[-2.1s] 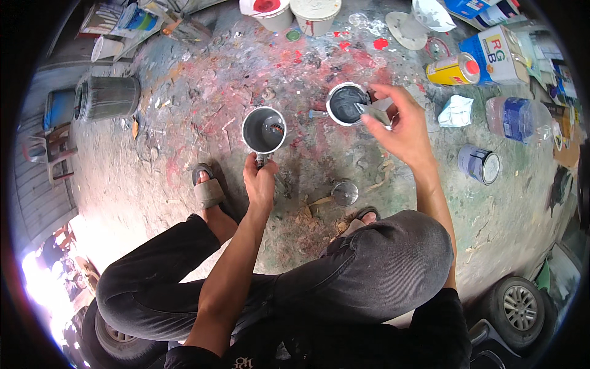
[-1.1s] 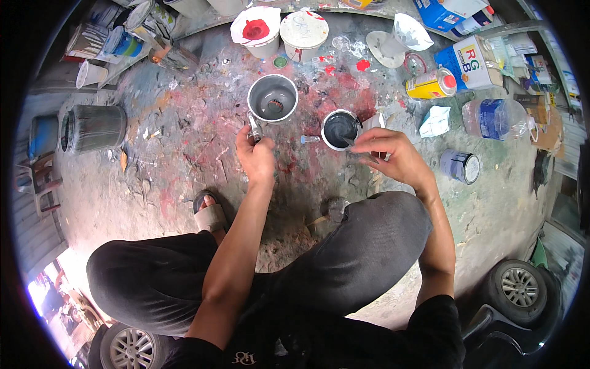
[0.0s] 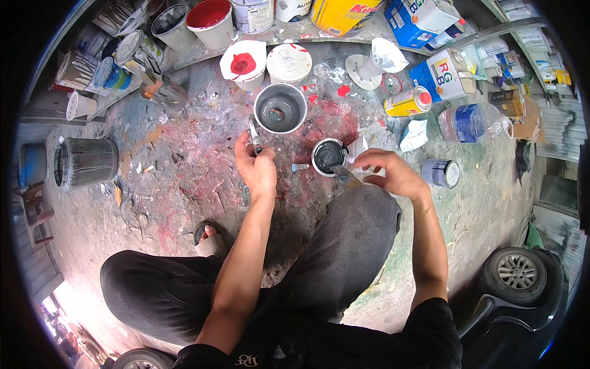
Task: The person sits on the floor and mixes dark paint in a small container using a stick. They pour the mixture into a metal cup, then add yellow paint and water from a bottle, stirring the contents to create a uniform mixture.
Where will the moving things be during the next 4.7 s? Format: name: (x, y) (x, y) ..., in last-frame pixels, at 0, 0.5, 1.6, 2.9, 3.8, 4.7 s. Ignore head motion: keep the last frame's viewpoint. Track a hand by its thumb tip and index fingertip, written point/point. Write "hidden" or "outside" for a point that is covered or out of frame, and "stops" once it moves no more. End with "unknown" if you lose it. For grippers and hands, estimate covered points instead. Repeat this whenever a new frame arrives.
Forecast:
spray gun with metal cup: (275, 115) (283, 118) (298, 132) (309, 138) (271, 165) (281, 168)
small black and orange nozzle cap: (276, 114) hidden (360, 122) (369, 123) (331, 110) (326, 117)
left hand: (268, 149)/(249, 134) (267, 150)/(248, 126) (278, 158)/(274, 119) (279, 156)/(295, 122) (231, 148)/(245, 129) (240, 152)/(258, 134)
right hand: (368, 180)/(355, 168) (322, 126)/(308, 121) (357, 134)/(368, 126) (365, 126)/(375, 123) (337, 121)/(331, 98) (332, 129)/(327, 109)

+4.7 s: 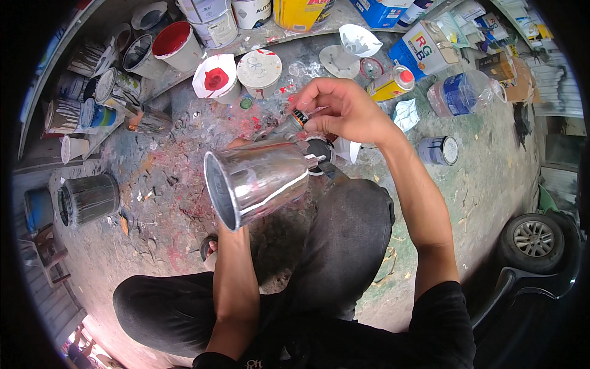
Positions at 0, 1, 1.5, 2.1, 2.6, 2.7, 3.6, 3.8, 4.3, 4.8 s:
spray gun with metal cup: (267, 175) (268, 172) (268, 167) (269, 163) (273, 163) (278, 165) (286, 166) (288, 165) (282, 163) (282, 151)
small black and orange nozzle cap: (301, 117) (295, 114) (293, 113) (292, 113) hidden hidden hidden (296, 116) (293, 112) (285, 109)
left hand: (224, 166)/(240, 146) (249, 158)/(254, 149) (249, 151)/(252, 138) (241, 149)/(249, 131) (234, 154)/(249, 144) (252, 156)/(257, 145) (264, 156)/(262, 143) (269, 159)/(262, 141) (262, 154)/(258, 142) (262, 149)/(254, 137)
right hand: (309, 128)/(299, 109) (295, 101)/(291, 94) (288, 110)/(285, 89) (288, 107)/(285, 95) (282, 112)/(291, 121) (282, 108)/(292, 119) (287, 103)/(299, 122) (286, 102)/(297, 120) (296, 101)/(292, 115) (305, 100)/(298, 102)

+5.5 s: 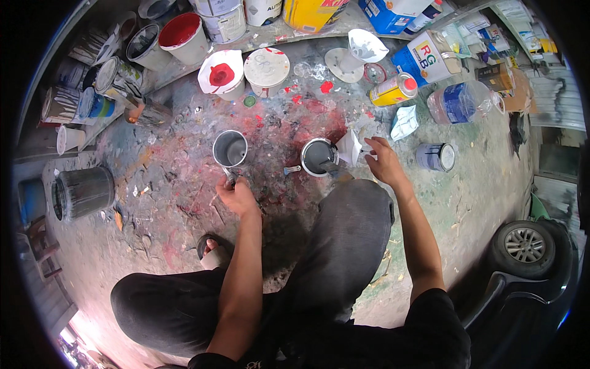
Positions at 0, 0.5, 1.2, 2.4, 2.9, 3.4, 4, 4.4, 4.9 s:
flat stirring stick: (335, 171) (335, 171) (335, 171) (334, 157) (337, 153) (340, 150) (344, 142) (339, 153) (336, 150)
pale blue paper strainer: (404, 123) (404, 123) (394, 147) stops
left hand: (241, 178)/(227, 176) (265, 154)/(271, 131) (291, 154)/(295, 144) (309, 168)/(308, 170) (311, 165)/(310, 166) (310, 160)/(310, 161) stops
right hand: (366, 160)/(366, 139) (381, 150)/(385, 152) (397, 128)/(400, 129) (340, 164)/(339, 155) (346, 159)/(352, 157) (346, 148)/(347, 145) (348, 138)/(350, 136) (344, 149)/(351, 151) (341, 145)/(351, 150)

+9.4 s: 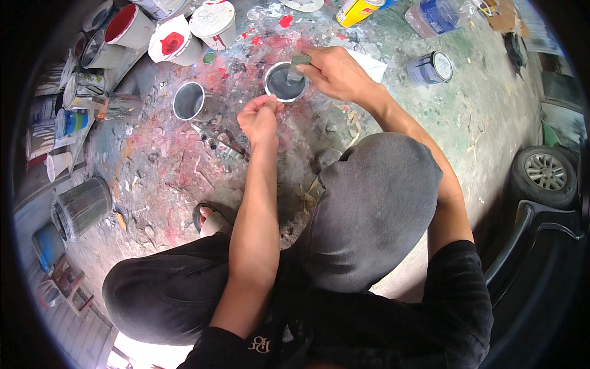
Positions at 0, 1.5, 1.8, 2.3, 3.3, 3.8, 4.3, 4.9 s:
flat stirring stick: (298, 67) (293, 59) (296, 61) (298, 58) (297, 55) (295, 59) (295, 65) (296, 59)
right hand: (300, 70)/(316, 69) (299, 64)/(313, 63) (301, 63)/(308, 58) (301, 59)/(313, 58) (302, 58)/(317, 60) (299, 61)/(314, 63) (300, 66)/(317, 67) (299, 58)/(318, 62)

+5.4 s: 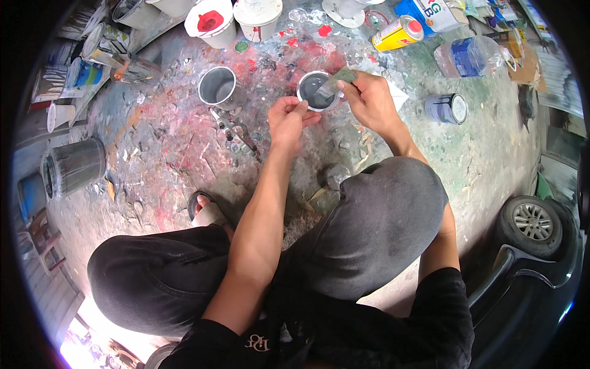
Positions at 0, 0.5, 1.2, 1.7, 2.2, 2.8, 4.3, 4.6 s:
spray gun with metal cup: (220, 98) (220, 98) (220, 98) (220, 98) (220, 98) (220, 98) (223, 96) (255, 72)
flat stirring stick: (337, 81) (340, 79) (345, 68) (342, 74) (326, 68) (316, 57) (317, 64) (320, 67)
left hand: (304, 100)/(304, 101) (304, 101)/(303, 101) (303, 100)/(303, 100) (305, 100)/(304, 100) (306, 102)/(302, 101) (310, 104)/(304, 103) (236, 124)/(224, 125) (236, 106)/(229, 95)
right hand: (341, 84)/(354, 90) (345, 80)/(355, 85) (358, 70)/(364, 76) (347, 76)/(357, 83) (333, 71)/(344, 75) (327, 74)/(331, 56) (320, 56)/(312, 54) (325, 58)/(315, 55)

